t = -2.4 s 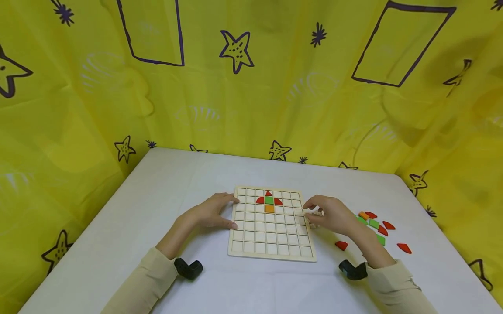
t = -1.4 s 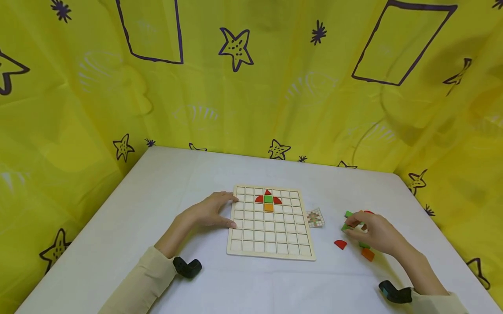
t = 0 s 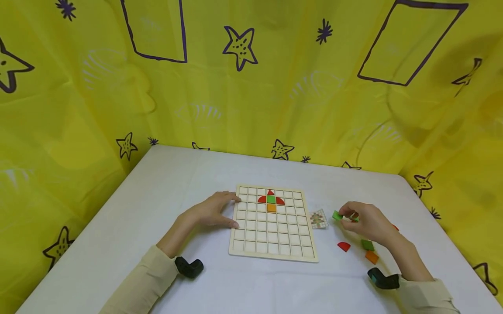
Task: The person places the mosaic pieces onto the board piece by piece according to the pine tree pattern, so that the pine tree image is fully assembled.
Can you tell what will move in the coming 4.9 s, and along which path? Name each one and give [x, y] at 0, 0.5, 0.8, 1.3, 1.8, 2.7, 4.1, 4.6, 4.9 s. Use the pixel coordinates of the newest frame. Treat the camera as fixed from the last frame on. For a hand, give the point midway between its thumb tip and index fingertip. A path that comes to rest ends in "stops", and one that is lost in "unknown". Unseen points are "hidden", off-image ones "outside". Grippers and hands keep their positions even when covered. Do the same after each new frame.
green square tile: [337, 215] [319, 208] [307, 208] [287, 210] [280, 209] stops
right hand: [345, 222] [327, 214] [314, 213] [293, 213] [287, 214] [317, 212] [354, 241] [348, 251] [347, 247]

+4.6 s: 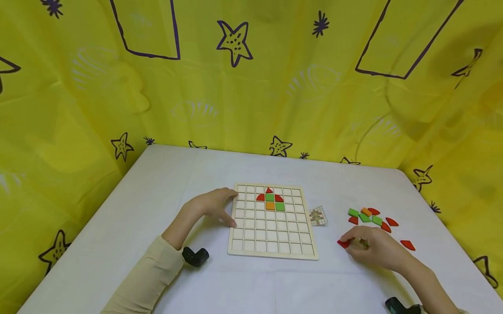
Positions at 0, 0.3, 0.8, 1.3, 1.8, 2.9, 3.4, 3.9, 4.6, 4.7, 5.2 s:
red quarter-circle tile: [343, 243] [343, 240] [332, 224] [316, 213] [297, 208] [289, 207] stops
right hand: [348, 248] [346, 244] [335, 229] [318, 218] [300, 212] [292, 211] [309, 210] [341, 207] [359, 216] [359, 216] [353, 217]

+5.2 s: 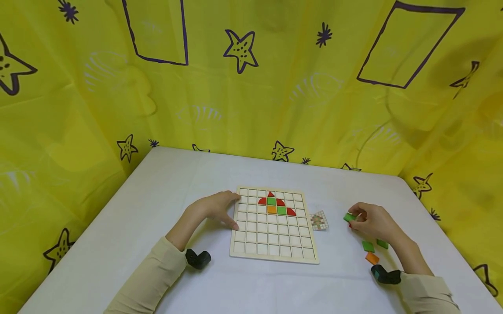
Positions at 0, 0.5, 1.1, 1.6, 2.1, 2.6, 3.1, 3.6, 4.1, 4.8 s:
green square tile: [349, 217] [333, 208] [308, 205] [283, 205] [265, 210] stops
right hand: [354, 221] [339, 211] [313, 209] [288, 210] [271, 213] [267, 213] [269, 214] [267, 213] [286, 212] [331, 218]

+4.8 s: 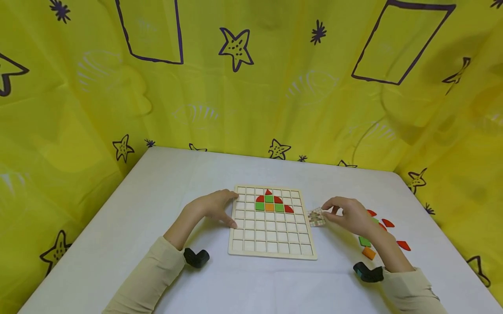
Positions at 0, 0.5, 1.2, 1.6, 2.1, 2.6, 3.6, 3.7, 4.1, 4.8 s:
red quarter-circle tile: hidden hidden [351, 221] [350, 221] [340, 215] [322, 204] [279, 199] [275, 200] [258, 205] [250, 206]
right hand: [328, 214] [346, 220] [355, 226] [355, 226] [346, 219] [329, 208] [285, 202] [281, 204] [264, 208] [255, 210]

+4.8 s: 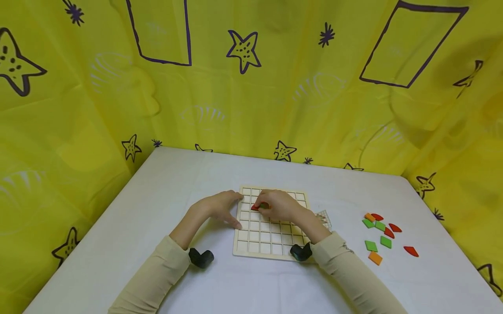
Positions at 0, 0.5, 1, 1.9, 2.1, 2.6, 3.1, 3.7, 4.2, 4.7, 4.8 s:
right hand: [260, 211] [261, 213] [288, 215] [335, 212] [343, 215] [363, 222] [376, 238] [378, 247] [375, 242] [376, 248] [375, 248]

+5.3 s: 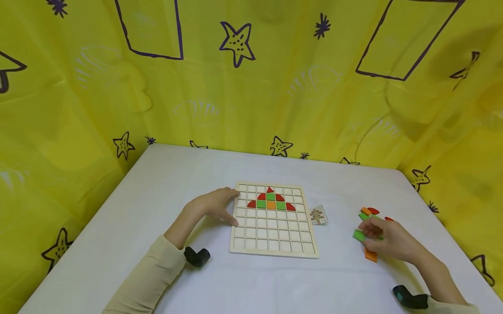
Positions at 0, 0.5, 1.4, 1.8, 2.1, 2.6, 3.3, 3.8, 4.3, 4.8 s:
green square tile: [359, 235] [350, 226] [320, 212] [305, 211] [293, 212] [276, 215] [272, 214] stops
right hand: [365, 239] [357, 231] [329, 217] [312, 215] [300, 216] [283, 218] [280, 216] [319, 206] [361, 210] [388, 225]

